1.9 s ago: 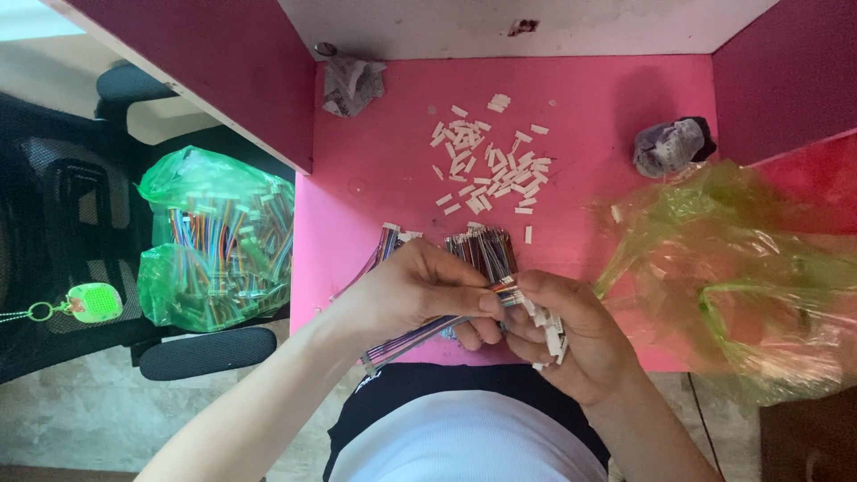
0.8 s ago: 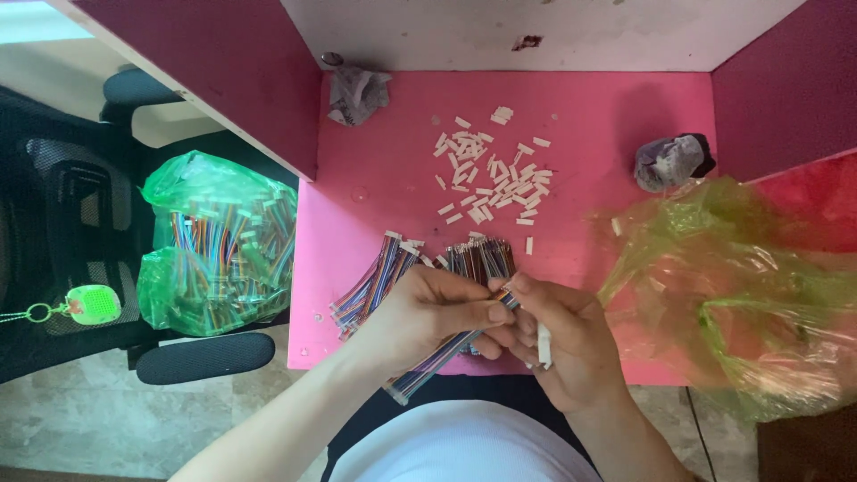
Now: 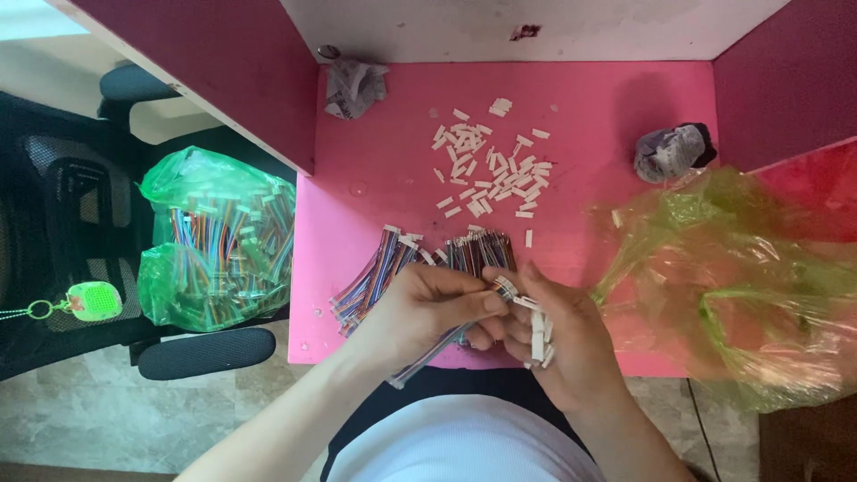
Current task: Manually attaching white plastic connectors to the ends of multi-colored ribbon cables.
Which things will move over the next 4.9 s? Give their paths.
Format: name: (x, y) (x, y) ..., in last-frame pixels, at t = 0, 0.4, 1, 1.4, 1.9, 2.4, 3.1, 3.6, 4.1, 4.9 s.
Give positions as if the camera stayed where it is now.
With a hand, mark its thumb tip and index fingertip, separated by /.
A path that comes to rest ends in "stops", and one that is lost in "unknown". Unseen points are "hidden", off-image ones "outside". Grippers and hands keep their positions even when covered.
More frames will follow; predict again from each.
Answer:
multi-colored ribbon cable: (450, 336) (449, 339) (437, 344) (434, 344) (433, 341) (431, 345) (431, 347) (431, 343) (439, 331) (453, 315)
handful of white plastic connectors: (540, 336) (558, 354) (576, 352) (578, 351) (577, 347) (575, 344) (573, 350) (576, 341) (561, 313) (549, 330)
left hand: (492, 299)/(504, 311) (490, 306)/(503, 315) (489, 327)/(490, 341) (493, 328)/(489, 342) (492, 329)/(488, 340) (487, 331)/(485, 345) (492, 332)/(487, 347) (493, 327)/(489, 338) (496, 309)/(499, 325) (491, 315)/(476, 322)
right hand: (534, 270)/(496, 284) (522, 302)/(496, 295) (538, 316)/(513, 299) (537, 318)/(512, 304) (533, 317)/(513, 306) (531, 322)/(512, 308) (533, 322)/(512, 310) (533, 316)/(511, 301) (521, 299)/(513, 290) (515, 300)/(504, 290)

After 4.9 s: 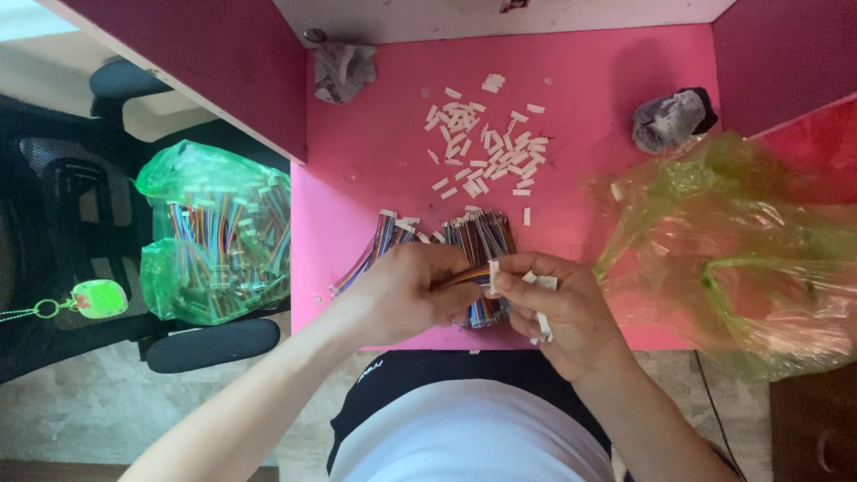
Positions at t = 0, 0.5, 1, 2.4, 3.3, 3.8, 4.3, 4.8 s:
multi-colored ribbon cable: (428, 291) (393, 284) (377, 286) stops
multi-colored ribbon cable: hidden hidden hidden (468, 287) (453, 330) (453, 327) (444, 315) (440, 332)
handful of white plastic connectors: (542, 308) (579, 290) hidden (523, 352) (551, 330) (545, 340) (540, 314) (521, 332)
left hand: (481, 295)/(467, 303) (425, 261)/(421, 260) (478, 317)/(487, 306) (453, 210)/(472, 210) (500, 292)/(507, 297) (495, 287)/(505, 291) (466, 281)/(482, 288) (481, 309)/(496, 317)
right hand: (506, 280)/(496, 271) (562, 242)/(551, 242) (527, 285)/(519, 298) (478, 352)/(469, 371) (519, 262)/(505, 276) (523, 268)/(502, 277) (542, 277)/(505, 268) (507, 278)/(493, 276)

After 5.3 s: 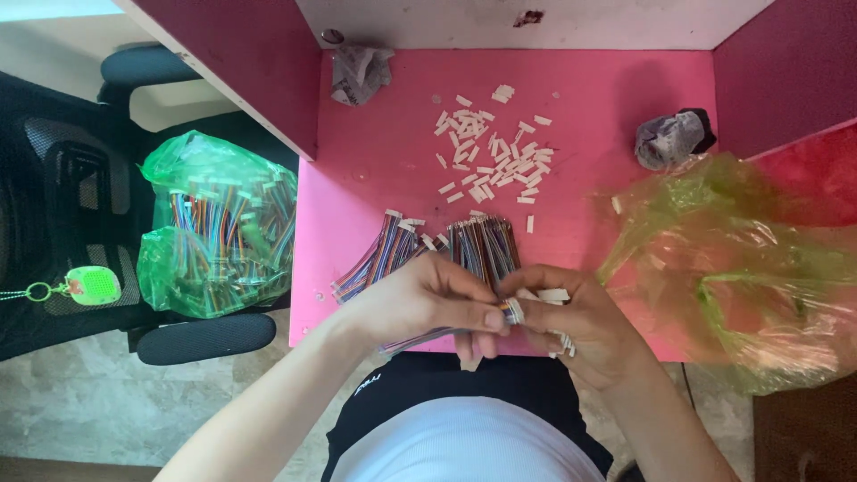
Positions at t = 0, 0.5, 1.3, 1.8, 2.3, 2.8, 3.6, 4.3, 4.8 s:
multi-colored ribbon cable: (445, 329) (435, 329) (435, 316) (438, 319) (440, 318) (441, 296) (433, 296) (391, 270) (391, 270)
handful of white plastic connectors: (560, 324) (571, 336) (576, 335) (567, 326) (556, 306) (556, 305) (540, 311) (563, 330) (581, 343)
left hand: (496, 316)/(497, 334) (493, 315)/(491, 334) (498, 308)/(493, 322) (499, 317)/(491, 331) (493, 306)/(491, 327) (494, 298)/(490, 307) (486, 292)/(478, 310) (489, 315)/(476, 311) (481, 262)/(493, 275)
right hand: (515, 303)/(503, 296) (533, 307)/(512, 299) (533, 312)/(520, 297) (523, 302)/(513, 292) (514, 301)/(506, 289) (521, 281)/(513, 271) (508, 277)/(500, 270) (524, 290)/(517, 302) (563, 295)/(537, 312)

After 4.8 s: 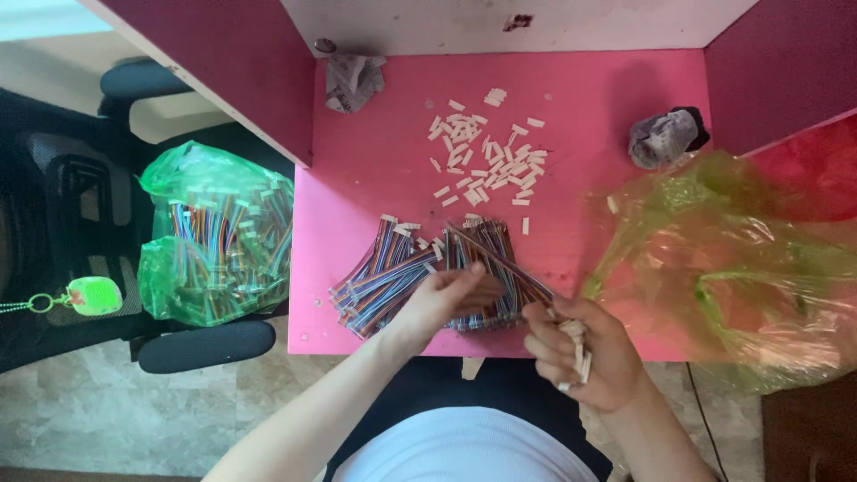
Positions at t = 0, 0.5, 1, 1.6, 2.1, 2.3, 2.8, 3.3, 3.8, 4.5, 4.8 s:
multi-colored ribbon cable: (506, 266) (497, 255) (481, 264) (469, 356) (456, 346) (460, 344) (453, 351) (443, 335) (442, 350) (427, 343) (426, 341)
handful of white plastic connectors: (577, 348) (549, 373) (546, 372) (563, 340) (556, 338) (554, 343) (552, 355) (547, 330) (548, 343) (568, 343) (567, 345)
left hand: (477, 270)/(490, 282) (516, 309)/(522, 320) (480, 234)/(499, 237) (510, 317)/(516, 319) (503, 301)/(512, 311) (499, 300)/(512, 306) (499, 305)/(509, 315) (482, 288)/(496, 298) (481, 313)/(496, 322) (486, 327)/(485, 346) (488, 321)/(486, 339)
right hand: (559, 301)/(533, 318) (519, 328)/(532, 358) (499, 337)/(502, 364) (536, 269)/(542, 315) (531, 266)/(504, 277) (532, 267)/(512, 290) (538, 273)/(523, 318) (560, 283)/(515, 274) (527, 297)/(510, 288) (530, 317)/(510, 305) (526, 312)/(507, 302)

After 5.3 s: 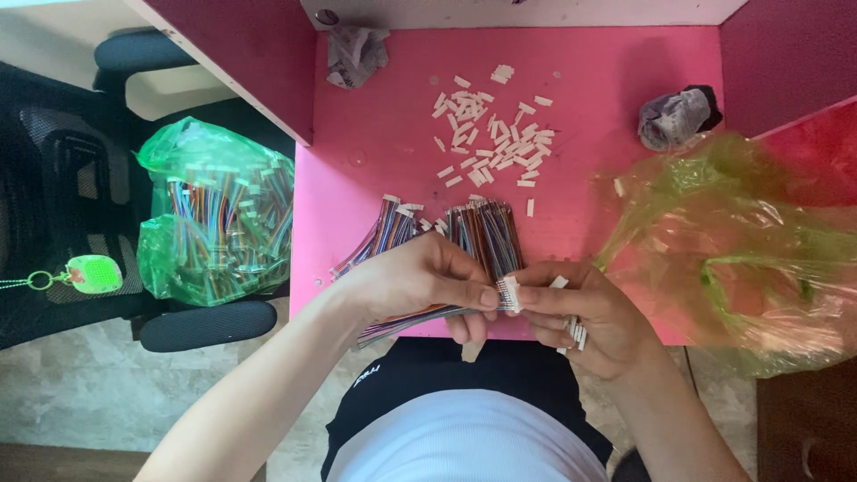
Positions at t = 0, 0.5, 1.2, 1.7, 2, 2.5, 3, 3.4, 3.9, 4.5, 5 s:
multi-colored ribbon cable: (428, 315) (440, 308) (449, 304) (394, 277) (377, 271) stops
multi-colored ribbon cable: hidden hidden hidden hidden hidden (495, 261) (528, 219) (505, 225) (466, 288) (471, 333) (454, 318)
handful of white plastic connectors: (573, 327) (560, 290) (547, 322) (583, 280) (580, 312) (554, 327) (555, 353) (557, 346) (560, 336) (565, 324) (558, 318)
left hand: (494, 299)/(491, 317) (499, 293)/(491, 309) (486, 299)/(468, 307) (417, 238)/(412, 230) (479, 313)/(475, 288) (492, 296)/(493, 270) (459, 255)/(479, 235) (508, 299)/(525, 295) (476, 241)/(496, 239) (511, 293)/(523, 295) (496, 276)/(508, 283)
right hand: (529, 295)/(512, 282) (517, 283)/(510, 272) (511, 286)/(504, 273) (583, 231)/(559, 249) (563, 244)/(546, 254) (517, 289)/(521, 307) (528, 304)/(525, 327) (513, 310)/(518, 336) (490, 338)/(487, 350) (542, 251)/(539, 289) (567, 263)/(507, 247)

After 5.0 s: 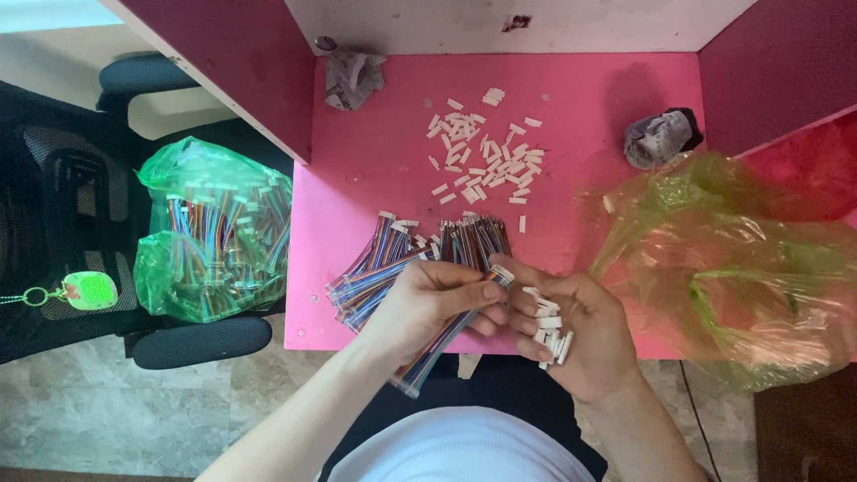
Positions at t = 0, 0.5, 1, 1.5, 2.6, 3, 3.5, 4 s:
multi-colored ribbon cable: (450, 331) (444, 351) (447, 333) (444, 345) (429, 332) stops
handful of white plastic connectors: (550, 329) (541, 350) (534, 346) (548, 357) (572, 354) (575, 355) hidden hidden
left hand: (490, 289)/(502, 296) (492, 321)/(501, 332) (488, 296)/(503, 302) (491, 317)/(501, 327) (492, 328)/(489, 342) (494, 327)/(487, 341) (494, 322)/(484, 337) (499, 317)/(497, 335)
right hand: (558, 276)/(501, 261) (519, 294)/(499, 301) (525, 291)/(497, 303) (528, 300)/(505, 297) (535, 317)/(510, 310) (528, 315)/(507, 307) (518, 312)/(508, 304) (516, 308)/(508, 301)

